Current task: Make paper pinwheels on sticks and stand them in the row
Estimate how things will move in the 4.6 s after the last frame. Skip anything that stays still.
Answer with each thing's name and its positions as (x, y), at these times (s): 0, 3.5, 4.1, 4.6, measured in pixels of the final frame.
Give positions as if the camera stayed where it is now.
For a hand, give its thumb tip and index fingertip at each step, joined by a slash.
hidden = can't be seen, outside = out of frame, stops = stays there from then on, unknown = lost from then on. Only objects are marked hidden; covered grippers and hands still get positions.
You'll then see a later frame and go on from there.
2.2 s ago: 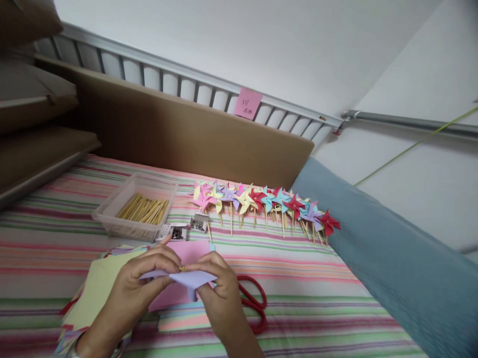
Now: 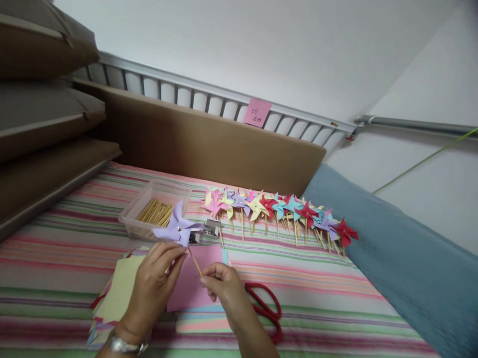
purple paper pinwheel on a stick: (179, 228) (326, 220) stops
right hand: (201, 276)/(203, 276) (318, 242)/(320, 242) (322, 246)/(326, 246) (284, 246)/(283, 244)

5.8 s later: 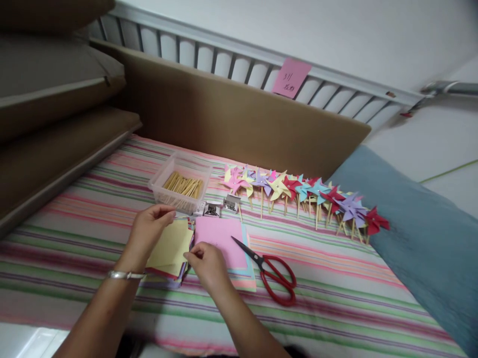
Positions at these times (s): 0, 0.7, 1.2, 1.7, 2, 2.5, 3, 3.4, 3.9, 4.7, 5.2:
pale yellow paper square: (170, 247) (222, 221) (205, 221) (214, 226) (198, 215) (177, 205) (166, 201) (164, 201) (158, 200) (187, 201) (191, 204)
red-handled scissors: (265, 266) (265, 266) (265, 266) (265, 266) (265, 266) (261, 264) (261, 264) (259, 264) (255, 258) (219, 274) (220, 271)
left hand: (178, 212)/(176, 210) (181, 209)/(182, 211) (204, 217)/(205, 211) (214, 226)/(215, 220) (200, 216)/(200, 216) (184, 205)/(181, 200) (179, 202)/(177, 198) (179, 202)/(174, 196) (176, 199)/(177, 195) (191, 205)/(187, 198) (197, 206)/(195, 198)
right hand: (187, 253)/(188, 258) (237, 229)/(238, 234) (216, 238)/(219, 242) (223, 232)/(221, 228) (246, 240)/(243, 238) (270, 275)/(259, 247) (270, 281)/(261, 251) (282, 290)/(267, 256) (239, 264)/(239, 244) (201, 276)/(202, 273) (200, 270)/(203, 271)

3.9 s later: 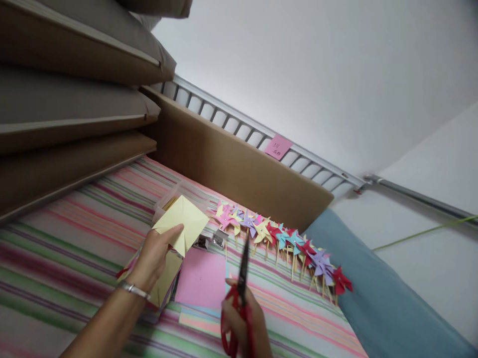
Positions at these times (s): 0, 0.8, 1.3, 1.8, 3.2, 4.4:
pale yellow paper square: (182, 224) (190, 229) (195, 233) (195, 233) (216, 268) (188, 237)
red-handled scissors: (240, 295) (231, 289) (229, 282) (230, 280) (272, 265) (231, 292)
left hand: (187, 224)/(186, 221) (194, 232)/(191, 225) (201, 234)/(198, 227) (201, 235)/(198, 226) (221, 267)/(221, 264) (193, 241)/(191, 240)
right hand: (227, 297)/(227, 279) (190, 305)/(188, 305) (191, 298)/(190, 302) (192, 296)/(191, 303) (228, 279)/(232, 267) (194, 313)/(190, 301)

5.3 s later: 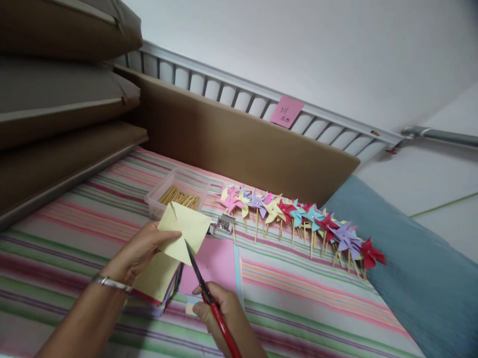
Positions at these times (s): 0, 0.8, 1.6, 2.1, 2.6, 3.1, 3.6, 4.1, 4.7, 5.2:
pale yellow paper square: (182, 232) (175, 227) (229, 264) (188, 235) (179, 234) (181, 239) (182, 239) (179, 236) (209, 280) (232, 267)
red-handled scissors: (212, 303) (231, 302) (266, 270) (226, 293) (217, 310) (218, 310) (218, 311) (217, 314) (251, 282) (266, 270)
left hand: (187, 235)/(189, 233) (178, 232)/(179, 229) (228, 260)/(232, 256) (194, 236)/(193, 227) (183, 237)/(185, 230) (187, 242)/(191, 233) (187, 242)/(190, 235) (184, 239)/(186, 235) (212, 282)/(218, 279) (230, 265)/(234, 263)
right hand: (193, 307)/(192, 296) (227, 307)/(218, 302) (248, 266)/(253, 254) (210, 292)/(209, 273) (196, 312)/(195, 302) (197, 314)/(195, 304) (197, 314)/(195, 305) (206, 320)/(203, 318) (233, 283)/(235, 263) (249, 268)/(253, 259)

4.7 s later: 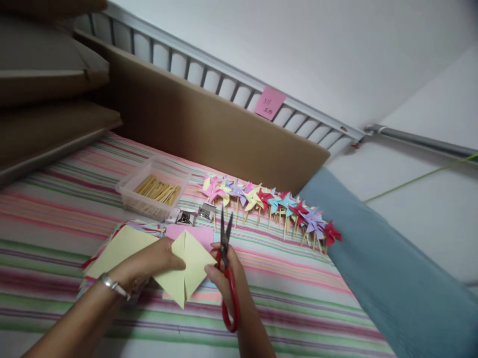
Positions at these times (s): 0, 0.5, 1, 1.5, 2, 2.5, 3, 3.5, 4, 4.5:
pale yellow paper square: (185, 266) (208, 251) (169, 225) (159, 222) (164, 226) (163, 226) (162, 225) (159, 215) (190, 225) (197, 238)
red-handled scissors: (226, 264) (242, 252) (215, 271) (200, 287) (198, 286) (197, 285) (195, 286) (212, 269) (228, 273) (228, 273)
left hand: (188, 267)/(194, 264) (206, 249)/(210, 248) (174, 227)/(174, 219) (164, 223)/(165, 217) (169, 228)/(170, 225) (168, 228)/(170, 225) (166, 227)/(168, 223) (159, 216)/(162, 212) (183, 224)/(191, 219) (198, 239)/(201, 235)
right hand: (208, 266)/(212, 248) (225, 251)/(229, 243) (196, 271)/(197, 253) (181, 293)/(180, 284) (178, 294)/(179, 285) (178, 293)/(179, 286) (179, 296)/(178, 286) (219, 279)/(207, 260) (205, 248)/(200, 251) (197, 250)/(194, 246)

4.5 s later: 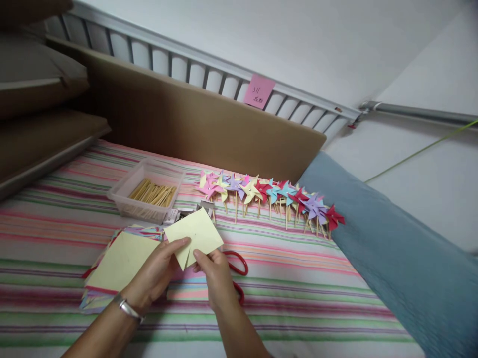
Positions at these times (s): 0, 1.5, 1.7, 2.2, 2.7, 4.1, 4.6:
pale yellow paper square: (193, 238) (182, 238) (182, 238) (190, 244) (191, 247) (199, 257) (191, 251)
left hand: (193, 238)/(196, 234) (182, 235)/(183, 234) (183, 236)/(184, 235) unknown
right hand: (195, 249)/(192, 246) (190, 261)/(181, 262) (186, 263)/(179, 265) (194, 254)/(193, 260) (197, 252)/(197, 257) (203, 255)/(211, 227) (204, 248)/(212, 228)

